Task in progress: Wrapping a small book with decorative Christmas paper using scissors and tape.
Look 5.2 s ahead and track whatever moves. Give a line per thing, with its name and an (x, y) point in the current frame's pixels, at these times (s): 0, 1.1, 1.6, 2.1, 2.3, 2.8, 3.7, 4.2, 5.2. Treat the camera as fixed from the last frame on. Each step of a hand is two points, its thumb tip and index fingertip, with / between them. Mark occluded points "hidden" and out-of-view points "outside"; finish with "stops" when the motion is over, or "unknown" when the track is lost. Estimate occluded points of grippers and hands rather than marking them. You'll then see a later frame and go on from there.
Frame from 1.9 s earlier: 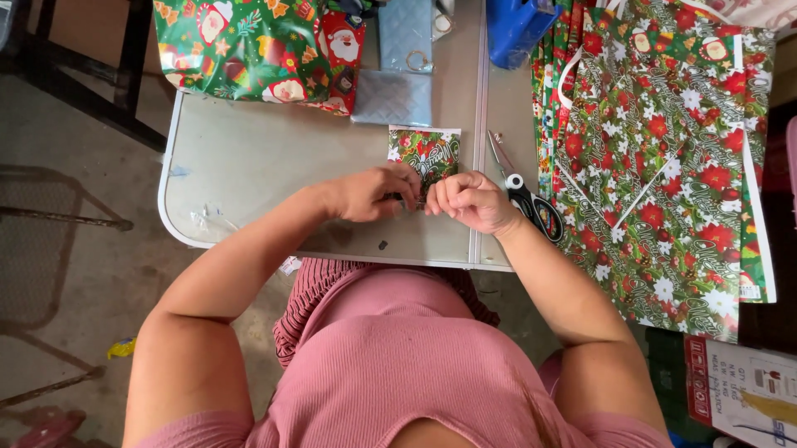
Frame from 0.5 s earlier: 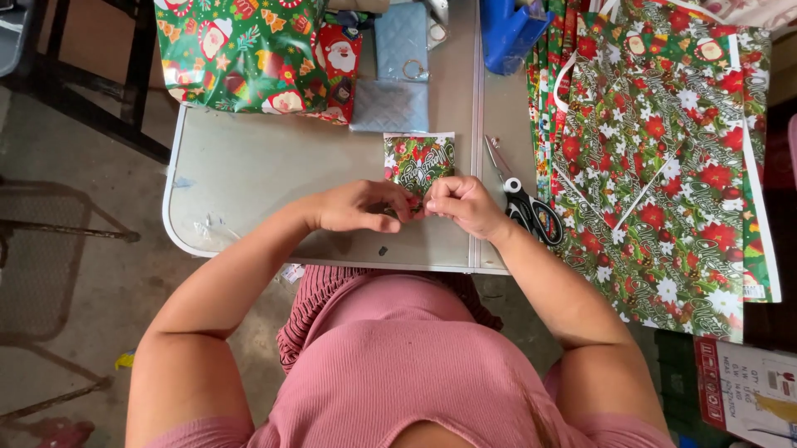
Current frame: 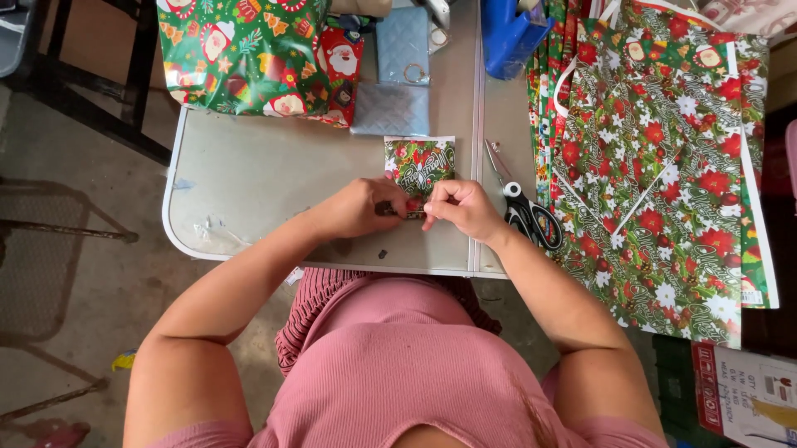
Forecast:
small book wrapped in floral Christmas paper: (418, 173) (417, 173) (416, 173) (417, 172) (417, 171) (415, 175) (420, 230) (424, 229) (427, 226)
left hand: (403, 223)/(404, 218) (409, 216)/(395, 222) (407, 214)/(394, 222) (407, 218)/(394, 224) (404, 218)/(393, 222) (410, 221)/(390, 228) (408, 187)/(398, 186) (409, 195)/(407, 187) (411, 198)/(409, 181)
right hand: (424, 210)/(443, 220) (427, 215)/(448, 217) (424, 210)/(450, 214) (425, 212)/(453, 216) (426, 212)/(452, 216) (430, 216)/(454, 223) (439, 186)/(455, 181) (433, 178)/(452, 179) (431, 178)/(450, 180)

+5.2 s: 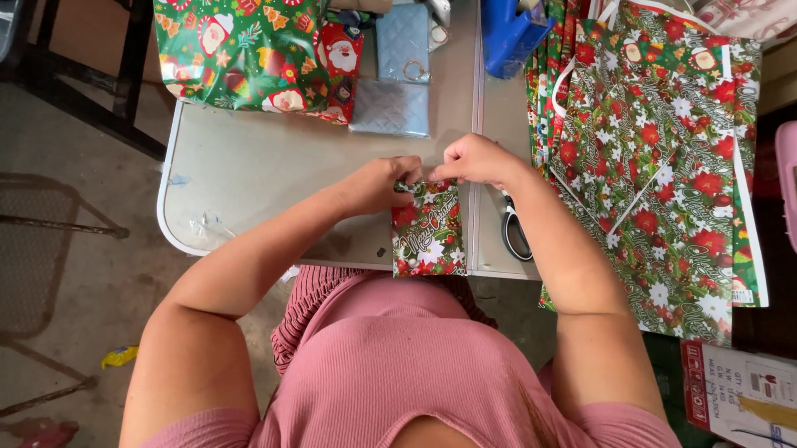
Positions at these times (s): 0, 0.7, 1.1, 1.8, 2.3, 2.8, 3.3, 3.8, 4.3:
left hand: (411, 199)/(409, 182) (412, 198)/(409, 180) (416, 190)/(406, 170) (409, 172)/(392, 195) (408, 169)/(395, 191) (401, 174)/(393, 187) (409, 174)/(401, 184) (401, 174)/(385, 191) (401, 180)/(384, 189)
right hand: (432, 180)/(451, 182) (431, 176)/(451, 177) (443, 184)/(462, 168) (459, 187)/(465, 185) (466, 173)/(474, 169) (457, 172)/(454, 141) (450, 177)/(448, 155) (450, 177)/(452, 157) (449, 179)/(452, 160)

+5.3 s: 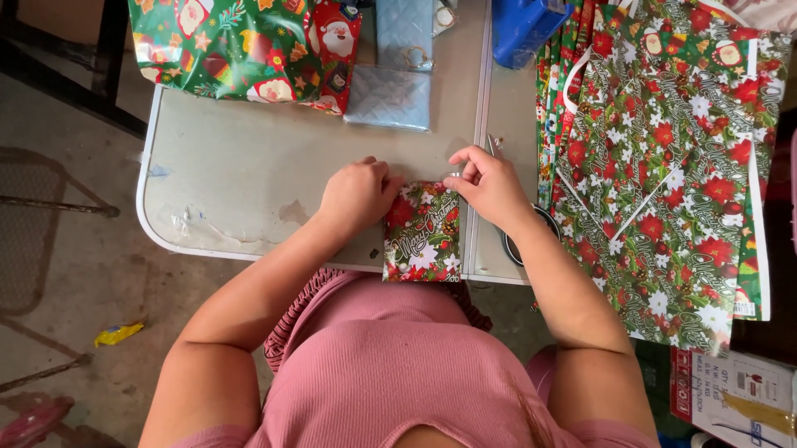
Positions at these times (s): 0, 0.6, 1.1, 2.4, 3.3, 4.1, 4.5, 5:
small book wrapped in floral Christmas paper: (421, 231) (425, 230) (432, 231) (426, 249) (415, 183) stops
left hand: (396, 183)/(378, 190) (379, 205)/(368, 206) (421, 221)/(397, 204) (391, 200)/(402, 200) (383, 231)/(383, 231) (372, 229)/(379, 228) stops
right hand: (448, 182)/(452, 164) (471, 180)/(471, 167) (474, 205)/(492, 171) (474, 220)/(478, 210) (451, 222)/(452, 226) (455, 228)/(454, 224) (472, 234)/(477, 208) (438, 224)/(436, 221)

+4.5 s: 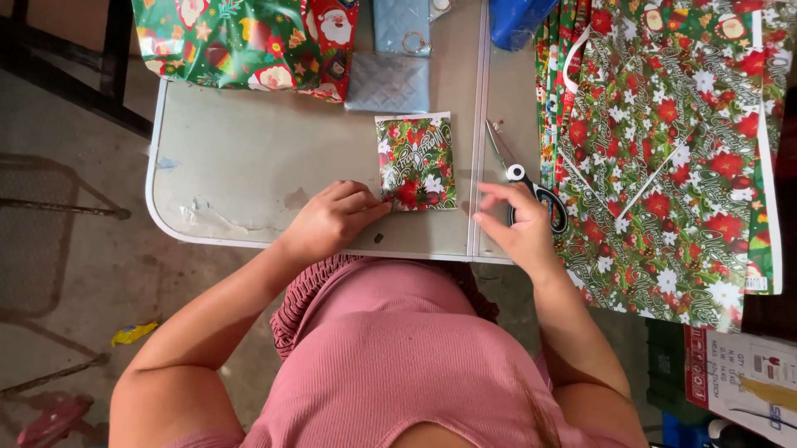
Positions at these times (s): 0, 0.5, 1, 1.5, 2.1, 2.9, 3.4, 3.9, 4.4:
left hand: (376, 211)/(384, 210) (374, 210)/(382, 205) (401, 207)/(411, 196) (396, 206)/(398, 205) (401, 198)/(398, 198) (388, 201)/(386, 196) (384, 194)/(376, 200) stops
right hand: (475, 214)/(480, 187) (441, 205)/(439, 201) (438, 204)/(438, 203) (442, 201)/(442, 200) (434, 199)/(439, 199) (436, 198)/(441, 198) (436, 197)/(442, 199) (433, 194)/(443, 197) (433, 190)/(446, 194)

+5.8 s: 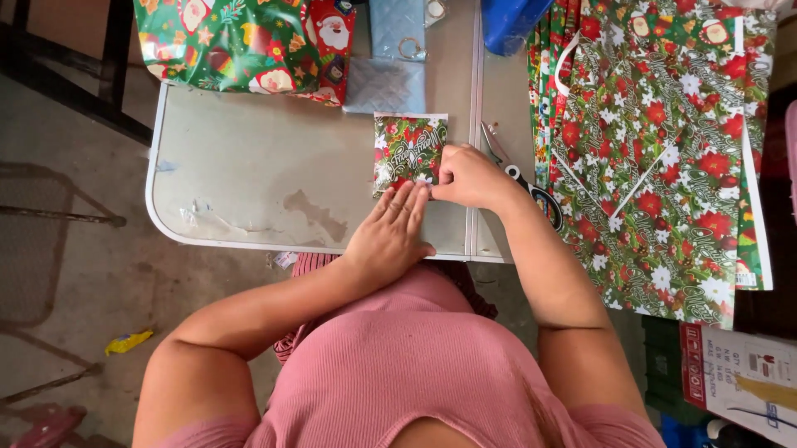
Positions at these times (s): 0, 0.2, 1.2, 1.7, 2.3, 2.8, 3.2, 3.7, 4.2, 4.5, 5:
small book wrapped in floral Christmas paper: (410, 154) (411, 155) (412, 156) (410, 155) (413, 155) (415, 179) (430, 193) (434, 222) (436, 223) (442, 225) (446, 217)
left hand: (439, 251)/(426, 191) (428, 252)/(413, 191) (441, 238)/(435, 192) (444, 238)/(442, 193) (436, 197)/(440, 179) (422, 198)/(410, 128) (421, 190)/(404, 179) (435, 230)/(417, 202) (432, 227)/(420, 213) (439, 230)/(426, 218) (448, 215)/(433, 208)
right hand: (432, 194)/(450, 197) (429, 194)/(451, 197) (448, 173)/(457, 196) (461, 177)/(462, 192) (465, 190)/(466, 187) (477, 227)/(478, 225) (476, 218)/(496, 189) (482, 210)/(482, 200) (487, 213)/(487, 213) (499, 207)/(495, 215) (507, 200)/(494, 203)

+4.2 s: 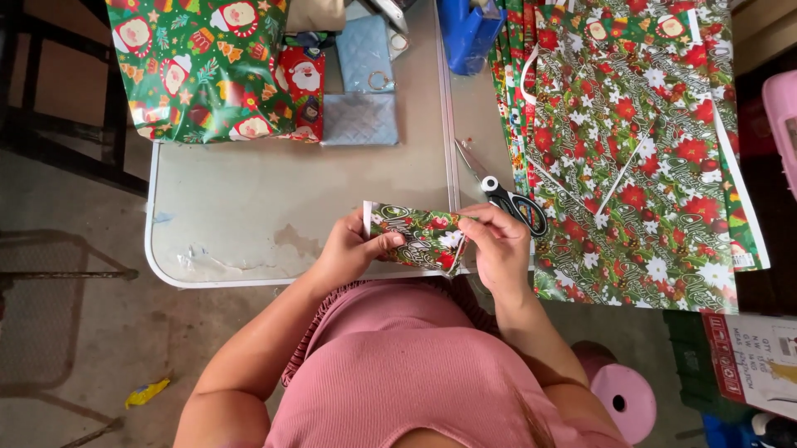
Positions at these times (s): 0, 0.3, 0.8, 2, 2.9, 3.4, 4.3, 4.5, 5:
small book wrapped in floral Christmas paper: (415, 235) (421, 237) (423, 228) (418, 194) (409, 187) (397, 163) (400, 162) (399, 160) (395, 156)
black and white handled scissors: (497, 192) (497, 192) (497, 192) (497, 192) (497, 192) (485, 188) (456, 195) stops
left hand: (412, 240)/(400, 227) (418, 241)/(406, 232) (423, 225)/(411, 221) (416, 182)/(403, 182) (414, 177)/(410, 170) (397, 148)/(397, 141) (395, 143)/(393, 132) (394, 142)/(392, 131) (390, 137)/(384, 126)
right hand: (461, 220)/(461, 219) (473, 212)/(470, 221) (479, 205)/(467, 209) (438, 239)/(443, 244) (484, 181)/(475, 180) (500, 219)/(510, 187) (447, 220)/(448, 181) (446, 219)/(449, 181) (439, 223)/(443, 180)

